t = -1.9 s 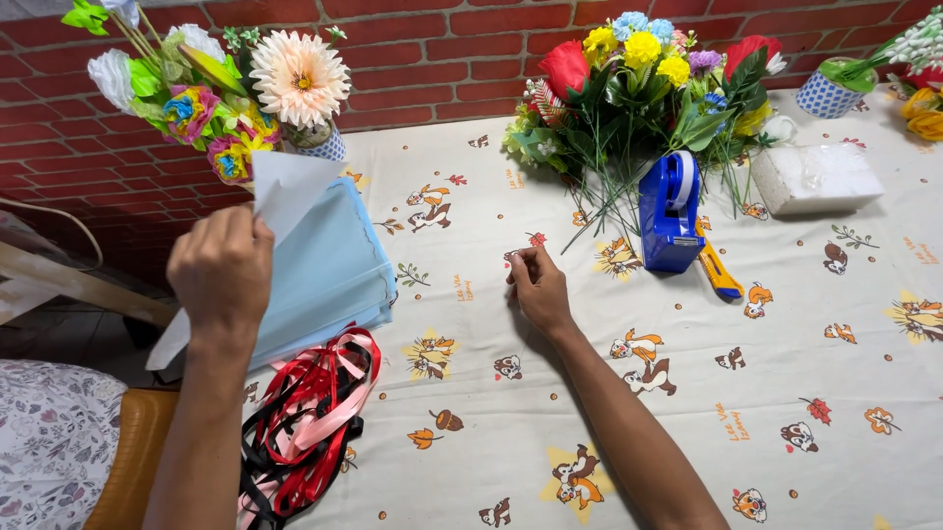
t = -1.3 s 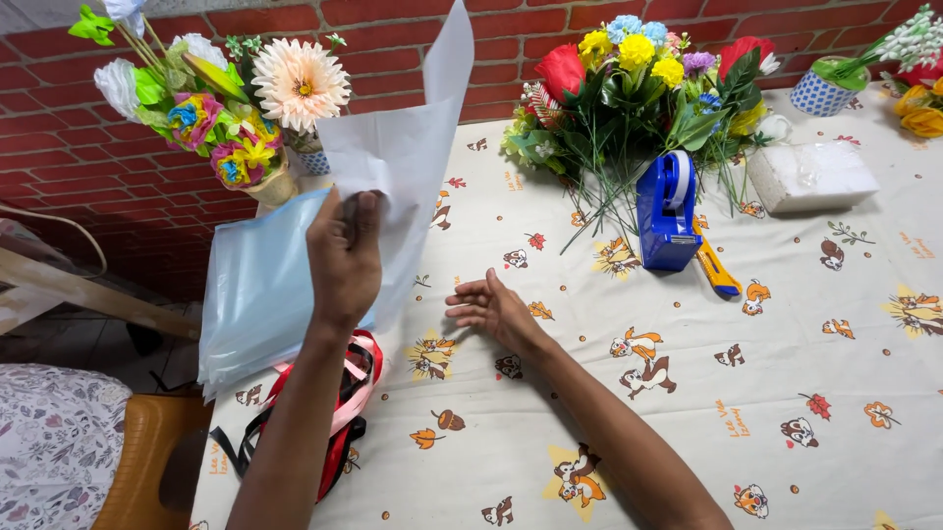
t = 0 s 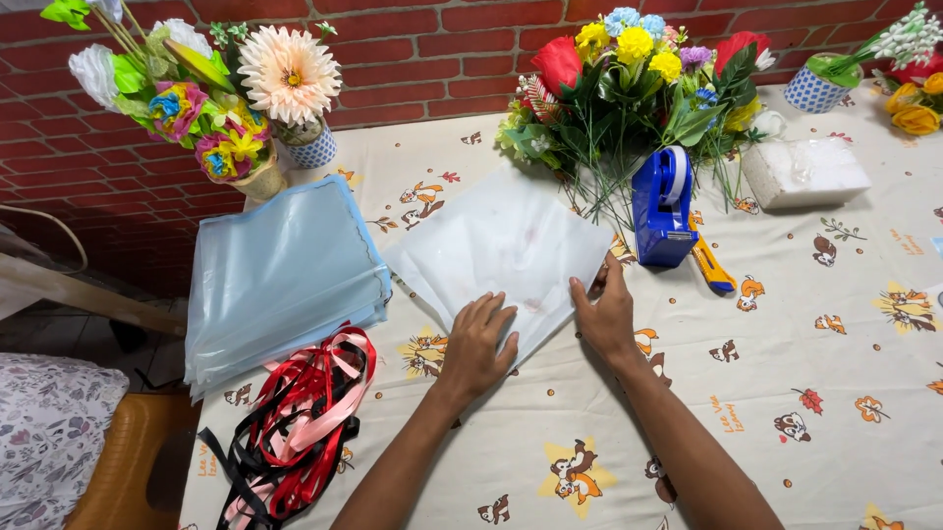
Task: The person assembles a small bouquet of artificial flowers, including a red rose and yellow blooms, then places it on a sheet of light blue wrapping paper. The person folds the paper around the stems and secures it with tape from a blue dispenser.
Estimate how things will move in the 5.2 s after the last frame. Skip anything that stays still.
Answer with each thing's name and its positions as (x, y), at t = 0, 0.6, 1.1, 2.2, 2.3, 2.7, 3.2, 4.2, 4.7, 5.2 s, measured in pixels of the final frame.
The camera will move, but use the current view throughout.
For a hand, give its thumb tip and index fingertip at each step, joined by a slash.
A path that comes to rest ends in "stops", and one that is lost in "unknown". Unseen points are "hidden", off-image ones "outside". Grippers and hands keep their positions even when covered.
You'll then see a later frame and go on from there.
red rose stem: (557, 65) (557, 65) (557, 65) (557, 65) (557, 65) (557, 65) (557, 65) (557, 65) (553, 67) (630, 2)
left hand: (516, 334)/(516, 309) (535, 358)/(518, 308) (539, 362)/(510, 304) (524, 286)/(507, 257) (518, 288)/(502, 260) (527, 312)/(528, 291) (562, 342)/(560, 303) (565, 346)/(557, 303) (563, 349)/(556, 303) (562, 350)/(536, 299)
right hand: (572, 282)/(601, 252) (595, 277)/(614, 255) (528, 320)/(528, 292) (528, 320)/(536, 283) (531, 319)/(537, 284) (576, 291)/(577, 272) (609, 288)/(596, 270) (600, 200)/(604, 193) (598, 197)/(599, 192) (580, 194)/(573, 183)

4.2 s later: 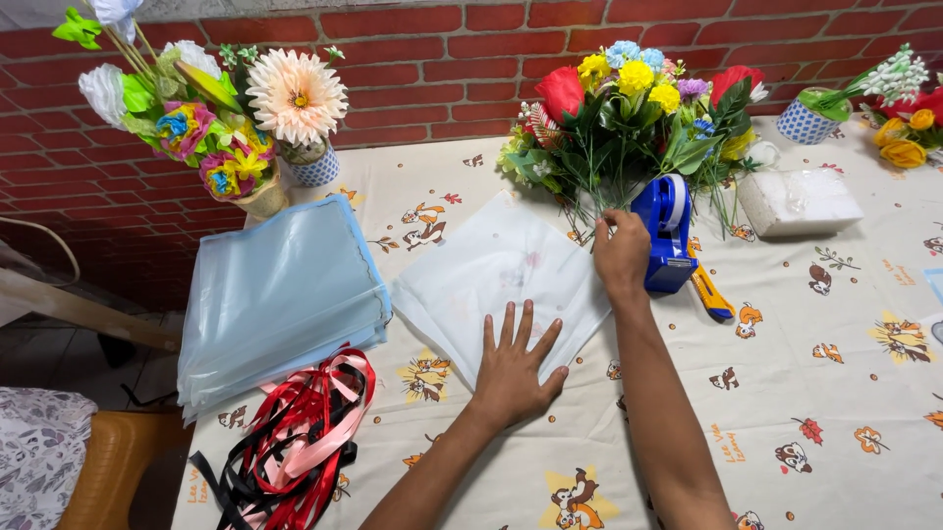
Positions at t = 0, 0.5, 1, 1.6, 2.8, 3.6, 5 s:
red rose stem: (561, 94) (559, 95) (640, 41) (466, 138) (484, 168) (496, 168) (484, 180)
yellow flower sprig: (594, 71) (594, 71) (594, 71) (594, 71) (594, 71) (584, 58) (508, 128)
left hand: (569, 368)/(560, 323) (567, 371)/(559, 324) (565, 371)/(539, 319) (530, 242)/(555, 251) (504, 241)/(515, 231) (505, 241)/(508, 256) (526, 244)/(530, 245)
right hand: (602, 222)/(605, 215) (600, 218)/(601, 214) (585, 218)/(577, 206) (542, 317)/(543, 316) (598, 206)/(595, 205) (598, 169)/(598, 167) (537, 275)/(530, 253)

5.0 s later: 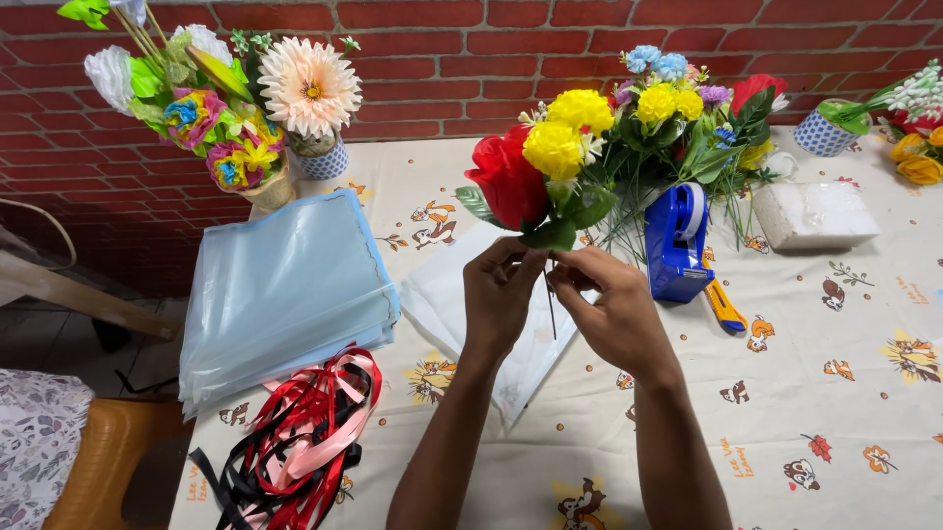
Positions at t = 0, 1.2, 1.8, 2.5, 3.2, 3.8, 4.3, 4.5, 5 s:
red rose stem: (508, 180) (498, 184) (487, 190) (482, 178) (470, 190) (467, 194) (451, 197) (445, 198) (450, 180)
yellow flower sprig: (566, 132) (563, 135) (551, 131) (552, 119) (543, 133) (525, 148) (486, 158) (474, 176) (473, 182)
yellow flower sprig: (657, 103) (657, 103) (657, 103) (657, 103) (657, 103) (629, 114) (646, 108) (679, 83) hidden
left hand: (543, 246)/(546, 247) (547, 243)/(548, 246) (536, 256)/(527, 258) (523, 244)/(522, 242) (521, 248)/(520, 240) (517, 256)/(523, 257) (511, 259)/(517, 262) (516, 256)/(521, 261) (532, 266)/(533, 270)
right hand: (554, 278)/(547, 255) (543, 292)/(530, 279) (547, 289)/(530, 268) (535, 277)/(520, 267) (628, 201)/(643, 186) (632, 175)/(636, 174) (653, 164)/(654, 162) (645, 149)/(641, 149) (549, 248)/(557, 225)

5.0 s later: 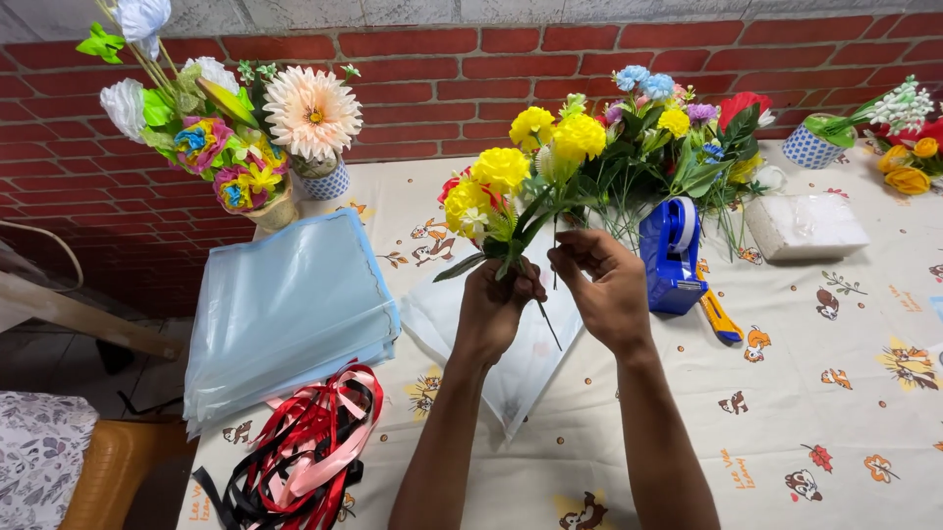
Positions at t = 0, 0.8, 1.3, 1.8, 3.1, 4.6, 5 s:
red rose stem: (455, 194) (462, 204) (475, 211) (505, 197) (497, 199) (511, 185) (502, 197)
yellow flower sprig: (485, 190) (508, 199) (535, 182) (551, 154) (534, 145) (544, 129) (531, 140)
yellow flower sprig: (558, 135) (500, 151) (487, 149) (453, 166) (421, 200) (451, 180) (452, 168)
left hand: (534, 274)/(536, 278) (536, 277)/(533, 291) (522, 272)/(526, 272) (526, 269)/(524, 262) (528, 256)/(522, 251) (515, 251)/(526, 250) (501, 259)/(510, 262)
right hand: (551, 257)/(558, 234) (539, 275)/(532, 262) (540, 261)/(531, 271) (535, 264)/(541, 257) (524, 290)/(523, 257) (526, 280)/(521, 261) (515, 284)/(510, 271)

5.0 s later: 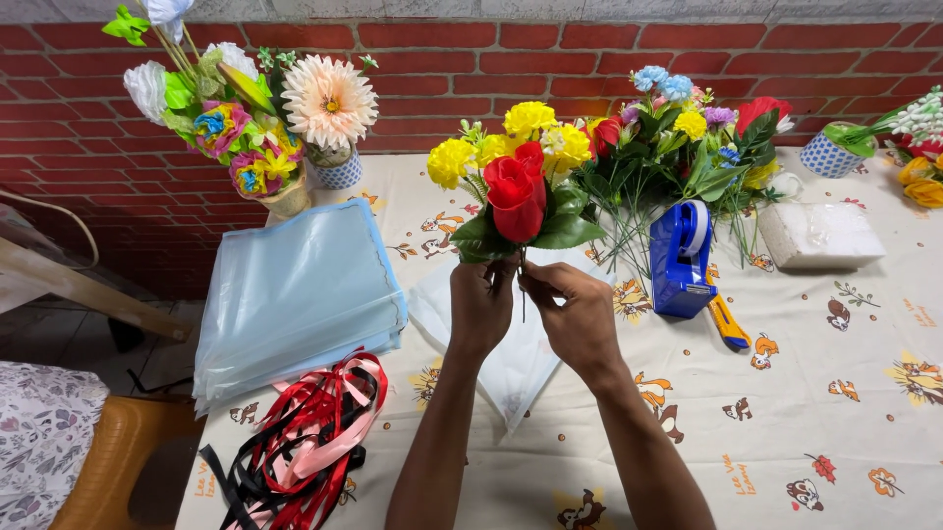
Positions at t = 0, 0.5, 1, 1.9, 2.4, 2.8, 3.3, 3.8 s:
red rose stem: (516, 193) (522, 200) (500, 227) (514, 206) (521, 217) (511, 218) (503, 212) (523, 227)
yellow flower sprig: (548, 135) (539, 139) (545, 168) (563, 155) (570, 162) (567, 175) (562, 174) (599, 203)
yellow flower sprig: (470, 159) (473, 170) (465, 183) (487, 162) (490, 177) (491, 170) (487, 163) (522, 170)
left hand: (513, 256)/(521, 258) (518, 256)/(518, 259) (506, 268)/(507, 252) (523, 262)/(525, 262) (536, 271)/(534, 260) (518, 277)/(529, 269) (520, 279)/(523, 260) (513, 286)/(525, 270)
right hand: (525, 281)/(521, 268) (523, 279)/(516, 274) (517, 287)/(513, 270) (539, 300)/(521, 293) (540, 282)/(538, 260) (535, 272)/(550, 237) (632, 215)/(625, 207) (647, 188)/(650, 183)

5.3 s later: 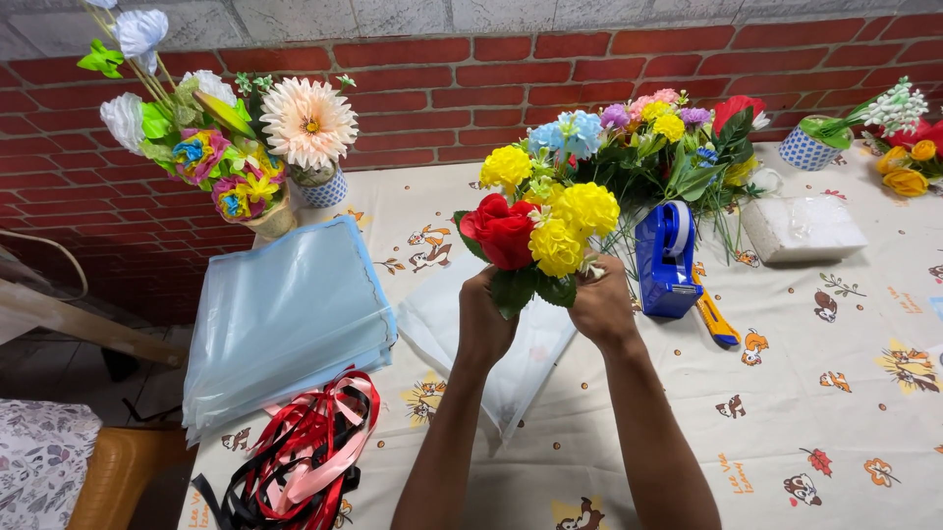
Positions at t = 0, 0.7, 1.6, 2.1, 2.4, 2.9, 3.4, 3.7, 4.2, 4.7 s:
red rose stem: (500, 231) (495, 221) (518, 240) (495, 222) (484, 226) (500, 215) (501, 217) (498, 219) (511, 218) (540, 221)
yellow flower sprig: (573, 227) (559, 205) (580, 204) (630, 172) (630, 145) (681, 194) (665, 198) (630, 202) (637, 193) (656, 182)
yellow flower sprig: (519, 175) (506, 166) (503, 189) (488, 174) (496, 179) (526, 171) (507, 165) (500, 169) (503, 170) (502, 178)
light blue flower sprig: (567, 135) (566, 131) (551, 131) (523, 115) (546, 124) (588, 123) (587, 136) (576, 154) (578, 147) (577, 132)
left hand: (521, 283)/(525, 296) (520, 288)/(525, 289) (519, 287)/(527, 286) (526, 279)/(536, 281) (542, 283)/(550, 286) (546, 283)/(553, 288) (542, 277)/(552, 282) (536, 280)/(545, 287) (544, 284)/(551, 281) (549, 288)/(553, 287)
right hand: (520, 265)/(528, 265) (520, 274)/(519, 257) (544, 270)/(545, 289) (559, 256)/(552, 239) (578, 243)/(570, 236) (553, 255)/(557, 246) (551, 265)/(554, 251) (534, 273)/(536, 260) (542, 268)/(542, 258) (549, 261)/(546, 256)

